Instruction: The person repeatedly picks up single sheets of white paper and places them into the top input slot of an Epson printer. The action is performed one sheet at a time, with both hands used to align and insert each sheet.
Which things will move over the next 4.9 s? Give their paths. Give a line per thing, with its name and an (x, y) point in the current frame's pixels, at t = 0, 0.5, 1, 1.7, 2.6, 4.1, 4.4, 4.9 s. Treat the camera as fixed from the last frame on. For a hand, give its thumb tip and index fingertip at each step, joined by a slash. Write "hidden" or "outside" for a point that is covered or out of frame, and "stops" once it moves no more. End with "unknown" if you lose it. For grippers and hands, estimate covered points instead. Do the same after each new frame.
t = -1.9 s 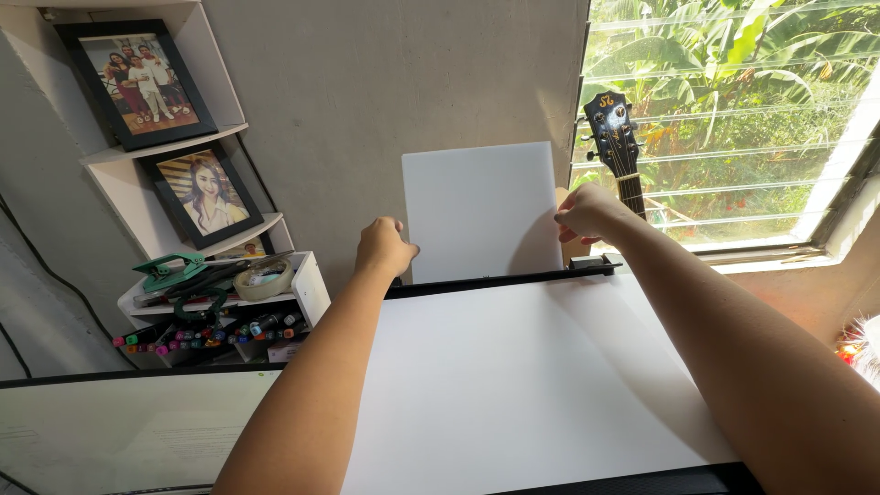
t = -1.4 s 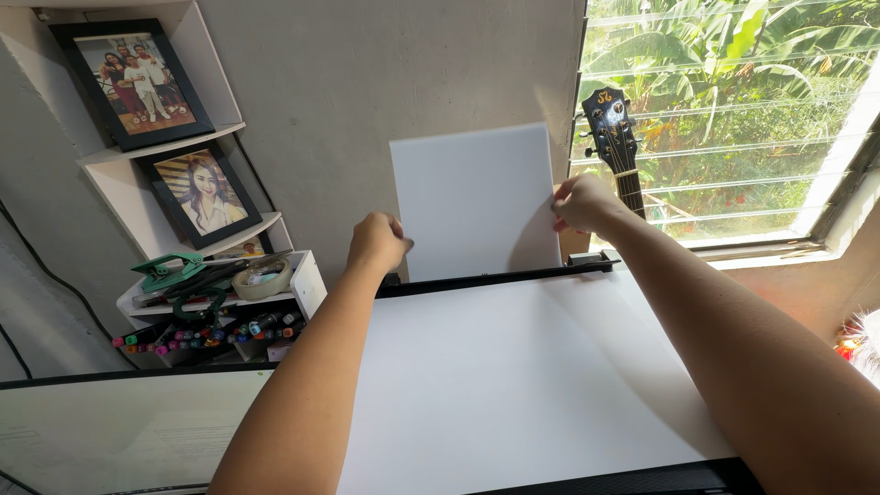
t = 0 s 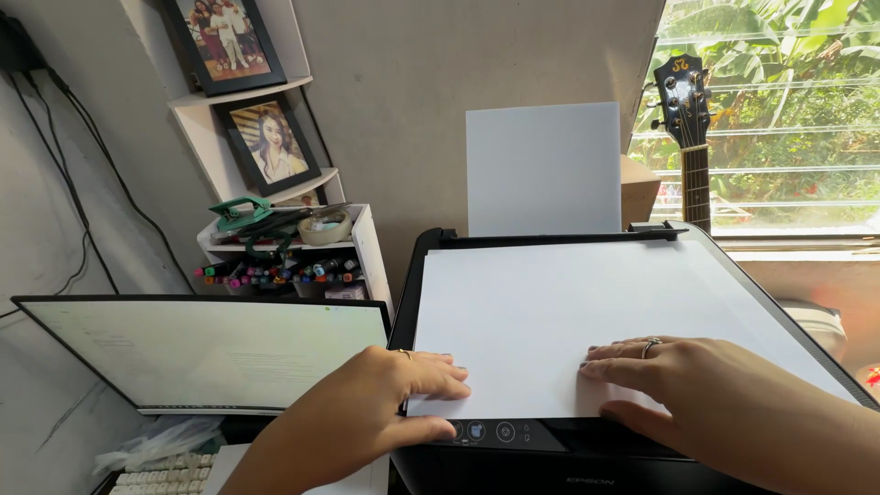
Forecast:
white paper sheet: (591, 323) (598, 327) (600, 329) (599, 330) (573, 80) (547, 133) (546, 141) (543, 155)
left hand: (452, 437)/(461, 399) (448, 424)/(468, 390) (455, 396)/(479, 373) (468, 388)/(461, 376) (504, 153)/(497, 154) (468, 189)/(468, 183) (467, 190)/(465, 191) (467, 197)/(462, 193)
right hand: (616, 411)/(595, 384) (611, 414)/(591, 387) (599, 418)/(600, 387) (583, 437)/(578, 366) (685, 33)/(675, 34) (624, 160)/(616, 167) (621, 165)/(618, 169) (618, 169)/(617, 167)

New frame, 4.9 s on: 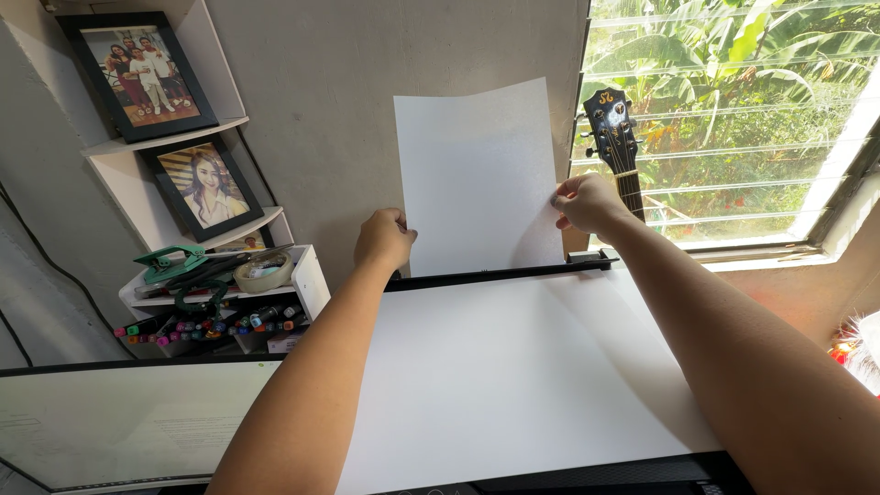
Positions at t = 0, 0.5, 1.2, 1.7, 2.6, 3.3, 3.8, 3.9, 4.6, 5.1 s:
white paper sheet: (478, 193) (481, 211) (476, 237) (476, 237) (476, 237) (476, 237) (476, 237) (476, 237) (476, 237) hidden
white paper sheet: (518, 371) (518, 371) (518, 371) (518, 371) (534, 380) (530, 377) (529, 368) (527, 359) (525, 283) (497, 126)
left hand: (410, 234)/(405, 231) (409, 238)/(401, 225) (405, 206)/(387, 184) (445, 382)/(443, 369) (399, 465)/(438, 433) (401, 471)/(410, 463) (426, 433)/(424, 416) (403, 420)/(412, 403) (403, 309)/(262, 231) (425, 207)/(405, 201)
right hand: (553, 200)/(553, 198) (557, 212)/(560, 207) (518, 216)/(544, 231) (523, 432)/(507, 401) (568, 465)/(567, 461) (548, 488)/(540, 436) (546, 457)/(531, 414) (557, 425)/(568, 417) (595, 266)/(601, 258) (576, 66)/(584, 86)

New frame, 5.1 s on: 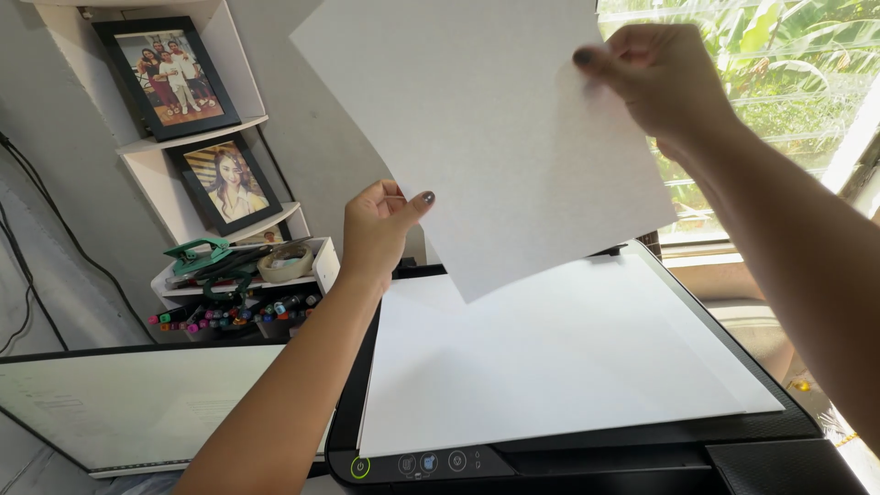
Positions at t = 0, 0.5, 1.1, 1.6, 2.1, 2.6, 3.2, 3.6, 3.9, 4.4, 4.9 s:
white paper sheet: (502, 117) (499, 141) (495, 168) (483, 205) stops
white paper sheet: (550, 346) (550, 346) (550, 346) (550, 346) (550, 346) (550, 346) (550, 346) (530, 365) (530, 370) (527, 377) (514, 366)
left hand: (433, 197)/(413, 193) (418, 176)/(416, 165) (423, 217)/(419, 202) (430, 237)/(402, 200) (426, 226)/(397, 193) (445, 198)/(457, 203) (401, 473)/(415, 441) (387, 465)/(408, 438) (374, 461)/(400, 437) (394, 473)/(396, 456) (393, 446)/(389, 427)
right hand: (578, 57)/(586, 77) (569, 138)/(573, 144) (563, 171)/(564, 177) (563, 206)/(566, 199) (554, 187)/(556, 171) (492, 384)/(473, 340) (576, 460)/(559, 399) (570, 459)/(552, 408) (568, 464)/(551, 412) (548, 469)/(546, 416) (581, 428)/(544, 402)

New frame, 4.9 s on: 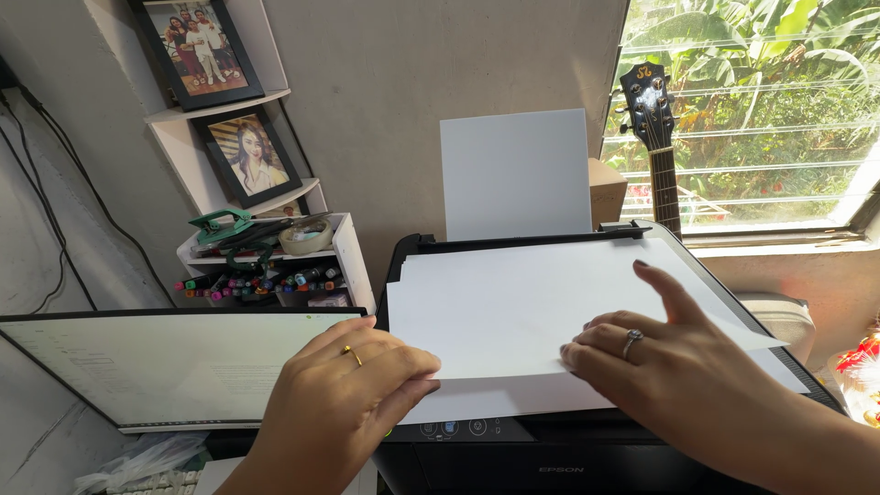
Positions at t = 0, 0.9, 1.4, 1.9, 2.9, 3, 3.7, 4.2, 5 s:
white paper sheet: (557, 309) (494, 96) (523, 108) (520, 139) (518, 150) (519, 157) (512, 179) (516, 163) (517, 174)
left hand: (435, 386)/(430, 369) (459, 186)/(451, 173) (452, 155)/(444, 156) (464, 180)/(450, 165) (457, 196)/(438, 174) (456, 196)/(438, 175) (456, 204)/(429, 188) (442, 189)/(438, 182) (481, 163)/(473, 165)
right hand: (610, 385)/(575, 358) (621, 63)/(612, 69) (607, 119)/(600, 121) (585, 164)/(588, 153) (582, 180)/(588, 168) (583, 179)/(589, 167) (589, 190)/(591, 189) (590, 174)/(593, 172) (557, 202)/(556, 197)

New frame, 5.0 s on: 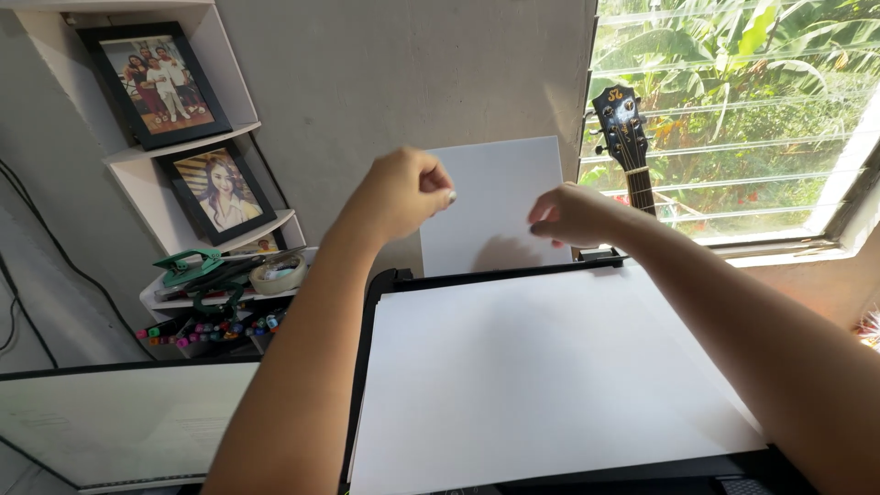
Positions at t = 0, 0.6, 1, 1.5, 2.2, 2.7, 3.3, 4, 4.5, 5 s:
white paper sheet: (536, 371) (536, 371) (536, 371) (528, 364) (532, 364) (529, 373) (530, 385) (509, 312) (523, 146) (505, 176)
left hand: (449, 197)/(442, 198) (437, 483)/(444, 442) (422, 469)/(437, 443) (443, 473)/(441, 466) (451, 463)/(451, 451) (425, 461)/(427, 451) outside/(437, 487) (407, 385)/(356, 278) (429, 220)/(426, 224) (430, 164)/(408, 142)
right hand: (531, 231)/(531, 224) outside/(526, 430) (560, 478)/(539, 437) (548, 470)/(532, 437) (555, 459)/(536, 420) (592, 463)/(564, 428) (581, 478)/(573, 454) (659, 331)/(658, 318) (650, 128)/(640, 130) (589, 119)/(594, 108)

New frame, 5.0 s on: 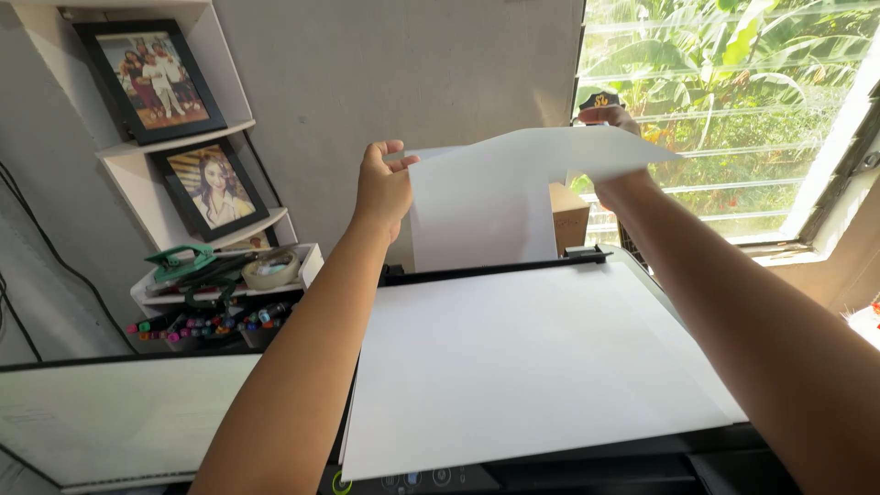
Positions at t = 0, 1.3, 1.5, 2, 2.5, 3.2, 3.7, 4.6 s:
white paper sheet: (495, 179) (488, 174) (485, 182) (478, 210) stops
left hand: (421, 166)/(400, 145) (420, 204)/(407, 186) (419, 218)/(409, 201) (422, 228)/(395, 204) (414, 233)/(405, 221) (424, 147)/(417, 152) (403, 479)/(401, 426) (426, 464)/(428, 443)
right hand: (576, 124)/(581, 113) (556, 191)/(552, 194) (556, 201)/(553, 207) (553, 212)/(561, 205) (563, 217)/(557, 211) (494, 260)/(496, 256) (530, 479)/(508, 413) (527, 459)/(514, 423)

